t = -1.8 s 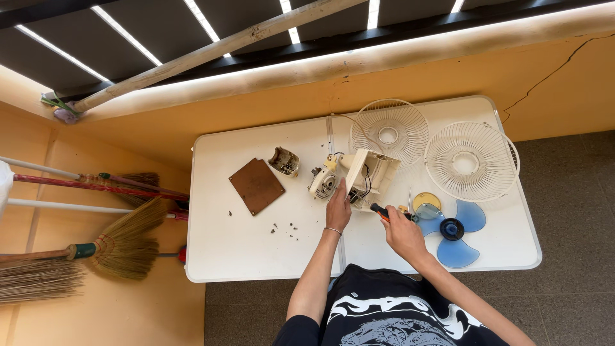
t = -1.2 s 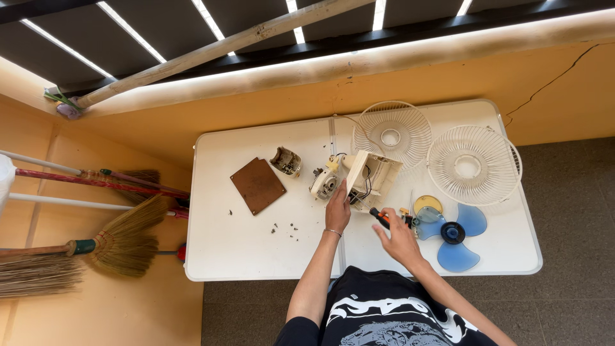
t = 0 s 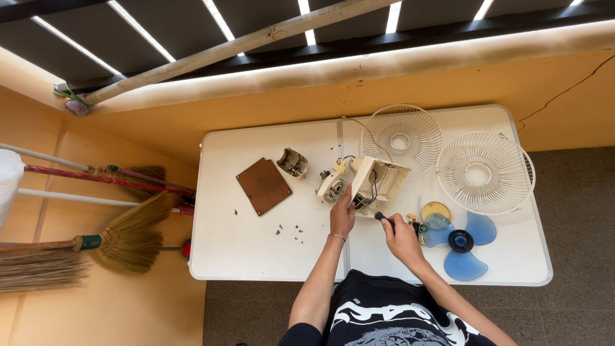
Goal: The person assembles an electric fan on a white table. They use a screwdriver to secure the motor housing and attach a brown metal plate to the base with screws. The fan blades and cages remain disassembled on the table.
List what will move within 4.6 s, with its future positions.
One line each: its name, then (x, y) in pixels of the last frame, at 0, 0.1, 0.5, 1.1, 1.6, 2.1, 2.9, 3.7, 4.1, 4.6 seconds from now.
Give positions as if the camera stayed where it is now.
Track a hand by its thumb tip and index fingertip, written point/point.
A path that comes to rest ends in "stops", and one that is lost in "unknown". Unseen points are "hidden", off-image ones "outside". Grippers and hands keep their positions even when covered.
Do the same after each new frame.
long screwdriver with black and orange handle: (381, 217) (380, 219) (383, 222) (378, 222) (376, 222) (371, 221) (377, 225) (378, 227) (369, 226) (377, 238)
left hand: (351, 203)/(350, 183) (352, 203)/(351, 183) (352, 203)/(351, 183) (353, 201)/(348, 186) (352, 202)/(347, 187) (350, 200)/(345, 187) (361, 211)/(352, 194) (362, 211)/(354, 194) (352, 213)/(346, 194) (350, 214)/(346, 192)
right hand: (384, 222)/(390, 223) (388, 215)/(386, 229) (383, 227)/(388, 228) (378, 230)/(386, 225) (377, 228)/(384, 226) (376, 218)/(374, 230) (375, 230)/(382, 230) (376, 236)/(382, 231) (369, 229)/(371, 234) (379, 237)/(376, 240)

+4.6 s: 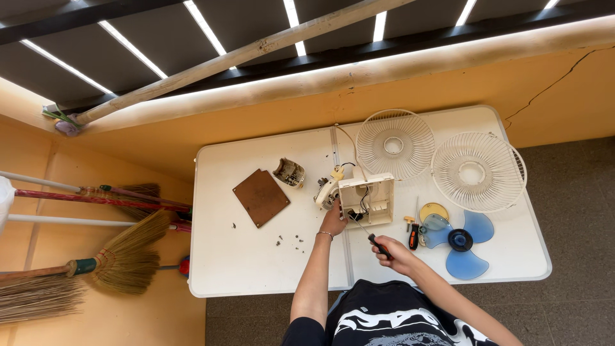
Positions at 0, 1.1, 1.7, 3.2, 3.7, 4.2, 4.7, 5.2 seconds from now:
cream fan base with motor: (363, 198) (348, 190) stops
brown square metal plate: (260, 198) (260, 198) (260, 198) (257, 180) (253, 186) (244, 192) (282, 207) (355, 200)
left hand: (347, 219)/(341, 198) (344, 253)/(345, 249) (311, 240)/(314, 236) (263, 208)/(252, 206) (251, 213)/(246, 214) (242, 222)/(240, 220) (274, 240)/(272, 238) (334, 229)/(331, 225)
right hand: (377, 240)/(374, 244) (403, 254)/(402, 244) (407, 252)/(406, 240) (279, 203)/(274, 195) (272, 204)/(268, 193) (260, 196)/(261, 181) (308, 209)/(307, 196) (380, 210)/(382, 197)

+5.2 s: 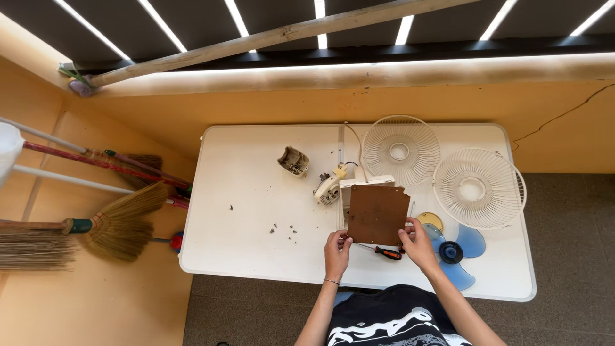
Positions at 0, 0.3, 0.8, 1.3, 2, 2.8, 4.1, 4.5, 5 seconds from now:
cream fan base with motor: (357, 187) (357, 187) (357, 187) (357, 187) (357, 187) (385, 201) (381, 205) (384, 202) (386, 203)
brown square metal plate: (378, 215) (391, 233) (385, 254) (390, 237) (390, 216) (390, 211) (387, 208) (392, 203) (394, 205)
left hand: (351, 238)/(348, 232) (355, 237)/(361, 233) (386, 256)/(404, 278) (354, 243)/(361, 241) (371, 236)/(360, 219) (371, 227)/(361, 214) (365, 206)/(362, 206) (357, 212)/(363, 208) (310, 227)/(315, 229)
right hand: (400, 231)/(404, 219) (415, 251)/(406, 248) (410, 255)/(407, 253) (415, 241)/(413, 238) (411, 221)/(414, 220) (409, 215)/(418, 199) (407, 217)/(413, 208) (409, 212)/(413, 201) (411, 215)/(416, 204)

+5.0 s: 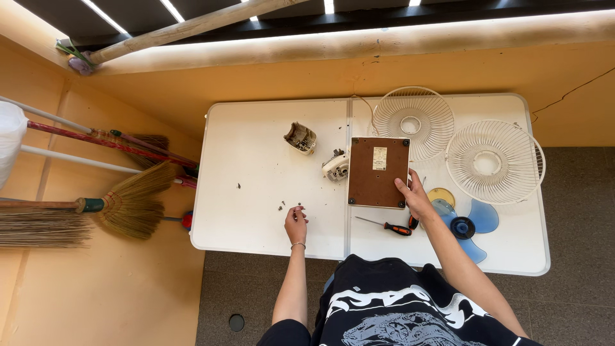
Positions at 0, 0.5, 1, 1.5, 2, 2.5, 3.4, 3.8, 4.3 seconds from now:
cream fan base with motor: (371, 171) (370, 176) (370, 176) (354, 159) stops
brown square metal plate: (379, 172) (376, 182) (374, 188) (358, 168) stops
small dark screw: (297, 205) (297, 205) (297, 205) (297, 205) (297, 205) (297, 205) (282, 179) (286, 181) hidden
small dark screw: (301, 210) (301, 210) (301, 210) (301, 210) (301, 210) (301, 210) (301, 210) (301, 210) (282, 185)
left hand: (299, 206)/(305, 208) (358, 199)/(347, 187) (356, 201)/(345, 187) (337, 196)/(331, 193) (298, 195)/(296, 197) (275, 195)/(274, 196) (273, 193)/(271, 193) stops
right hand: (397, 179)/(403, 168) (394, 189)/(402, 175) (388, 195)/(401, 180) (369, 209)/(374, 218) (321, 188)/(327, 191) (300, 184)/(302, 184) (296, 178)/(295, 179) (303, 178)/(298, 180) (293, 188)/(292, 186)

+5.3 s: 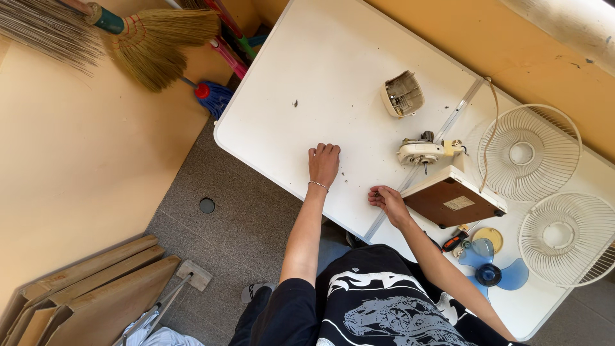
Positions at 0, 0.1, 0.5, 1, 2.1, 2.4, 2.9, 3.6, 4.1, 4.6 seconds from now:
cream fan base with motor: (451, 185) (451, 185) (451, 185) (451, 185) (451, 185) (451, 185) (451, 185) (468, 206) stops
brown square metal plate: (455, 203) (455, 203) (455, 203) (455, 203) (455, 203) (455, 203) (455, 203) (462, 222) stops
left hand: (336, 155)/(337, 153) (339, 157)/(339, 155) (369, 195)/(371, 192) (374, 213)/(377, 207) (417, 232)/(421, 234) (415, 221)/(429, 232) (420, 218)/(427, 232) (475, 211)/(489, 188) (472, 213)/(479, 195) (475, 214)/(480, 197)
right hand: (380, 188)/(372, 191) (383, 187)/(372, 189) (388, 182)/(371, 184) (394, 193)/(376, 198) (431, 243)/(425, 233) (424, 241)/(419, 234) (430, 246)/(428, 239) (496, 226)/(499, 224) (486, 221)/(492, 219) (485, 216)/(490, 215)

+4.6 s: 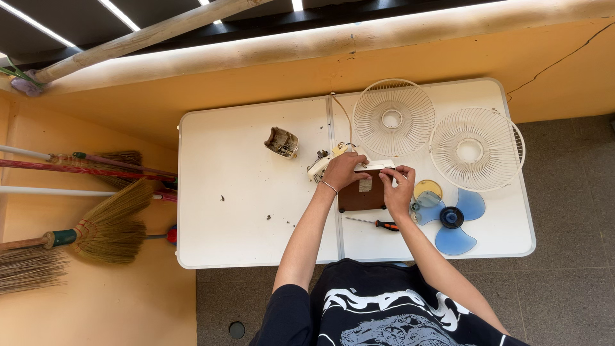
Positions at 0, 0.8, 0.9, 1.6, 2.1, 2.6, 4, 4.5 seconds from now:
right hand: (380, 175)/(383, 172) (380, 175)/(384, 173) (380, 174)/(384, 174) (382, 175)/(386, 172) (382, 170)/(383, 178) (379, 173)/(382, 175) (379, 173)/(382, 178) (380, 169)/(371, 182)

